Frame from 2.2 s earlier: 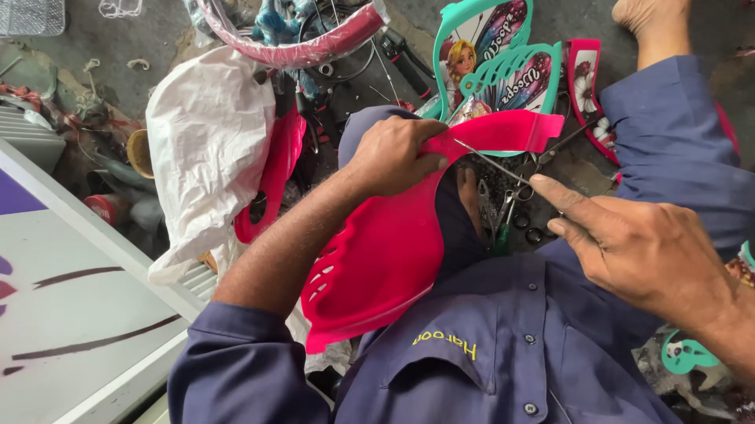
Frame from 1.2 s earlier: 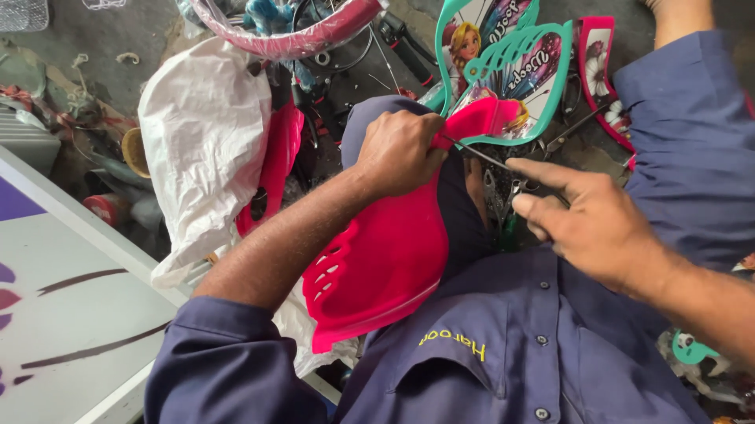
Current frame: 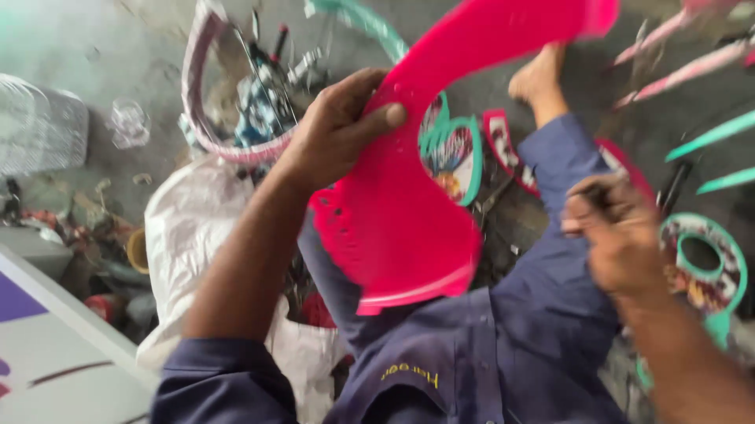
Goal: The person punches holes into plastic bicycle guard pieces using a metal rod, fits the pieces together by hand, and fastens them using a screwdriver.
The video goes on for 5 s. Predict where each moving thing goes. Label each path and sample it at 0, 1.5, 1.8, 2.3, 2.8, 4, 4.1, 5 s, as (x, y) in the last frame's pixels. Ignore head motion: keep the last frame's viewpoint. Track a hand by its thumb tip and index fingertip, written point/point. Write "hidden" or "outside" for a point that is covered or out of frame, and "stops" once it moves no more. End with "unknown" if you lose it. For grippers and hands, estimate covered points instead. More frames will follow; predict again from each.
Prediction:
pink butterfly-print chain guard with curved tail: (395, 171) (413, 191) (407, 200) (411, 201) (408, 217) (421, 217) (419, 213) (420, 211)
thin metal rod: (593, 203) (586, 138) (579, 139) (544, 154) (423, 211) (408, 229) (408, 225) (438, 237)
left hand: (399, 122)/(402, 94) (372, 178)/(375, 163) (368, 179)/(372, 165) (369, 199)/(364, 186) (374, 230)/(386, 245) (394, 237)/(397, 229) (389, 238)/(393, 223) (376, 227)/(362, 200)
right hand: (573, 196)/(574, 192) (564, 185)/(560, 192) (556, 195)/(551, 198) (517, 202)/(527, 191) (494, 256)/(460, 216) (460, 267)/(438, 227) (456, 257)/(442, 222) (519, 268)/(467, 245)

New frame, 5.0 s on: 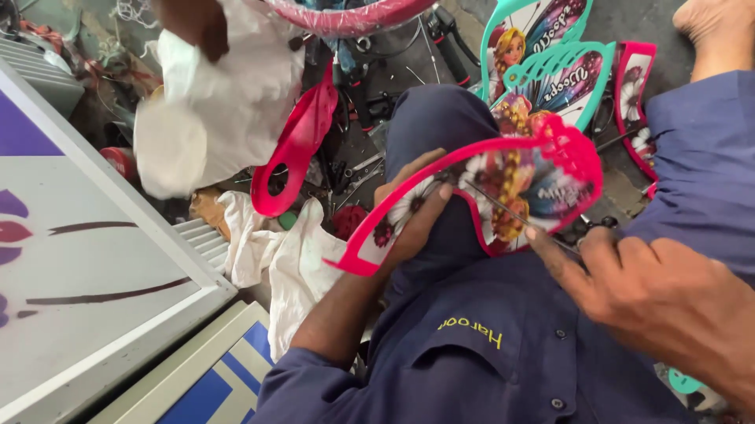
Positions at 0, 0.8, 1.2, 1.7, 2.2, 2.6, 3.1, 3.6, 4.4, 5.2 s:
pink butterfly-print chain guard with curved tail: (507, 183) (495, 187) (490, 188) (487, 189) (487, 189) (488, 189) (489, 191) stops
thin metal rod: (513, 216) (487, 191) (481, 194) (479, 194) (477, 194) (478, 194) stops
left hand: (448, 188)/(438, 151) (436, 178)/(438, 159) (435, 183)/(429, 149) (434, 184)/(430, 152) (433, 185)/(429, 153) (434, 185)/(430, 152) (436, 190)/(431, 153) (440, 189)/(435, 153) (437, 189)/(439, 171) (436, 193)/(436, 155)
right hand: (602, 275)/(547, 234) (546, 256)/(532, 203) (537, 259)/(523, 202) (539, 255)/(523, 205) (537, 256)/(520, 204) (539, 258)/(521, 203) (549, 263)/(532, 206) (546, 266)/(532, 209) (559, 253)/(518, 215) (543, 262)/(524, 209)

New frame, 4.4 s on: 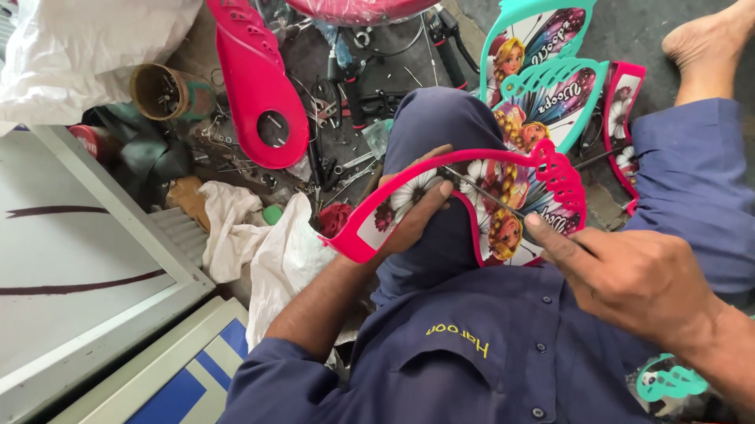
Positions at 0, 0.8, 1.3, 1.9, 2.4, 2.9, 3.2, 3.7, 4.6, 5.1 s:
pink butterfly-print chain guard with curved tail: (500, 192) (501, 194) (496, 200) (474, 180) (486, 212) (504, 207) (493, 216) (508, 215) (486, 188) (500, 175)
thin metal rod: (493, 198) (496, 195) (492, 207) (489, 158) (527, 166) (600, 181) (590, 143) (573, 160) (618, 204) (515, 183)
left hand: (449, 182)/(452, 164) (448, 185)/(450, 147) (444, 197)/(448, 159) (448, 161)/(455, 134) (462, 157)/(471, 144) (498, 204)/(495, 173) (496, 231)/(488, 196) (499, 230)/(493, 200) (448, 168)/(448, 130) (461, 158)/(454, 126)
right hand: (565, 257)/(531, 215) (550, 264)/(539, 210) (543, 271)/(534, 219) (662, 18)/outside (659, 91)/(742, 66) (572, 220)/(573, 200) (572, 210)/(580, 203) (547, 196)/(553, 188) (588, 223)/(604, 173) (563, 258)/(563, 201)

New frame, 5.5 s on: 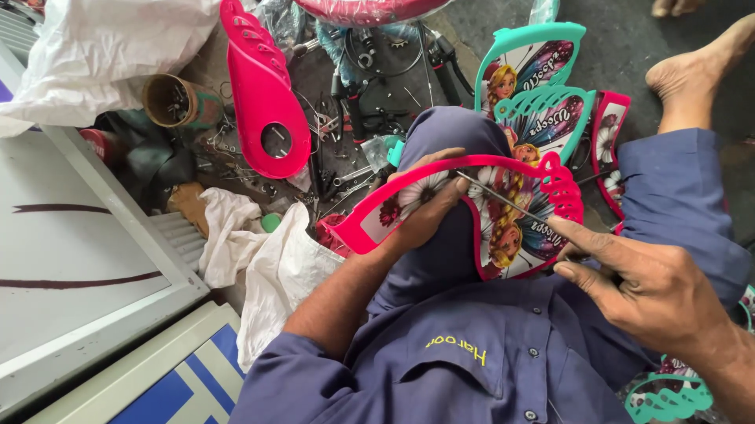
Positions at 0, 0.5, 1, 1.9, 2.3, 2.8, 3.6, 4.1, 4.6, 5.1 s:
pink butterfly-print chain guard with curved tail: (503, 198) (505, 198) (505, 199) (507, 199) (509, 199) (522, 206) (480, 192) (466, 169) (464, 149) (495, 197)
thin metal rod: (510, 203) (508, 203) (510, 205) (509, 206) (515, 200) (526, 192) (484, 178) (471, 144) (484, 148) (509, 196)
left hand: (463, 182)/(461, 151) (464, 183)/(462, 151) (466, 183)/(465, 150) (471, 181)/(467, 150) (477, 184)/(472, 150) (481, 187)/(477, 154) (482, 138)/(486, 110) (471, 128)/(481, 103) (459, 127)/(469, 107) (470, 172)/(475, 175)
right hand: (561, 276)/(557, 220) (554, 279)/(552, 222) (558, 283)/(555, 225) (549, 277)/(549, 223) (567, 267)/(562, 220) (573, 251)/(567, 204) (529, 227)/(516, 186) (661, 47)/outside (551, 185)/(523, 154) (550, 258)/(539, 196)

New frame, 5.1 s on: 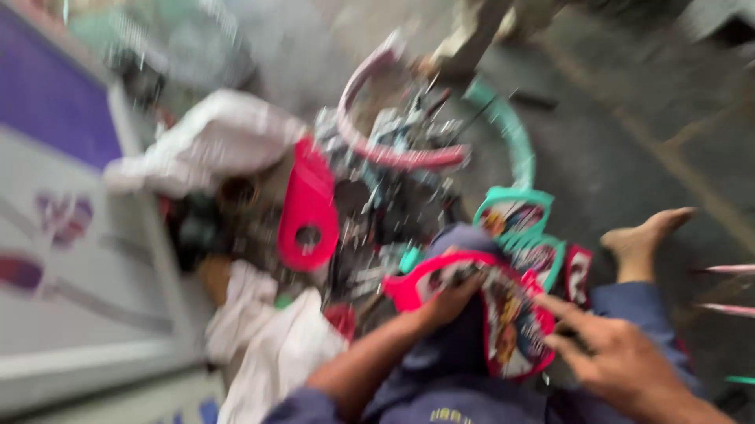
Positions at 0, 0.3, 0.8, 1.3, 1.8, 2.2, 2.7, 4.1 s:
pink butterfly-print chain guard with curved tail: (501, 300) (514, 287) (492, 285) (496, 273) (515, 305) (498, 278) (500, 278) (519, 275)
thin metal rod: (513, 287) (537, 281) (496, 284) (500, 274) (504, 274) (510, 273) (509, 271) (508, 255)
left hand: (482, 276)/(485, 280) (493, 266)/(497, 259) (485, 237)/(492, 228) (482, 230)/(490, 224) (484, 288)/(499, 279) (475, 260)/(478, 242) (476, 260)/(478, 242) (482, 255)/(480, 228)
right hand: (544, 343)/(535, 290) (572, 344)/(565, 292) (630, 233)/(717, 214) (621, 239)/(679, 212) (632, 331)/(630, 282) (551, 334)/(546, 285) (546, 335)/(541, 288) (537, 301)/(531, 270)

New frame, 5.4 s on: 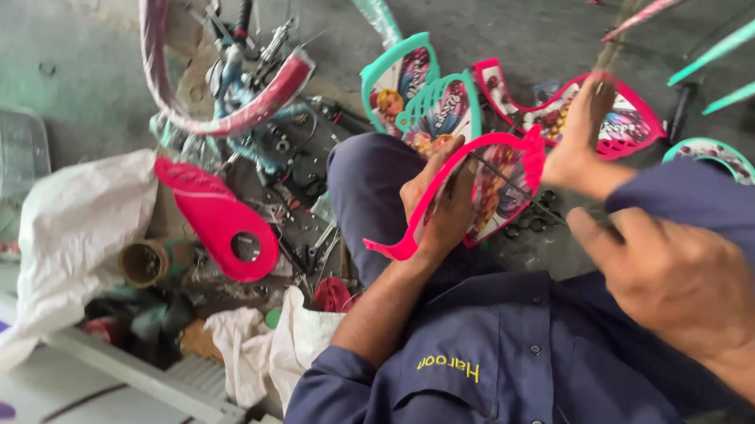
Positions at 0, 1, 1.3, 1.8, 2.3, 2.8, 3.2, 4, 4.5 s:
pink butterfly-print chain guard with curved tail: (490, 177) (435, 120) (456, 117) (401, 107) (385, 123) (419, 120) stops
thin metal rod: (525, 196) (659, 115) (699, 91) (680, 97) (655, 123) (639, 138) (668, 137) outside outside
pink butterfly-print chain guard with curved tail: (560, 120) (560, 120) (560, 120) (560, 120) (560, 120) (560, 120) (644, 111) (680, 76) (607, 74)
left hand: (471, 160)/(461, 138) (395, 106)/(405, 93) (420, 103)/(418, 88) (345, 102)/(339, 99) (315, 104)/(321, 103) (328, 84)/(277, 76) (364, 69)/(348, 52) (522, 152)/(543, 113) (522, 166)/(524, 139)
right hand: (589, 246)/(580, 216) (603, 245)/(586, 235) (674, 172)/(671, 163) (689, 156)/(655, 165) (628, 156)/(635, 153) (604, 165)/(610, 168) (605, 182)/(614, 183) (715, 122)/(741, 123) (727, 158)/(708, 157)

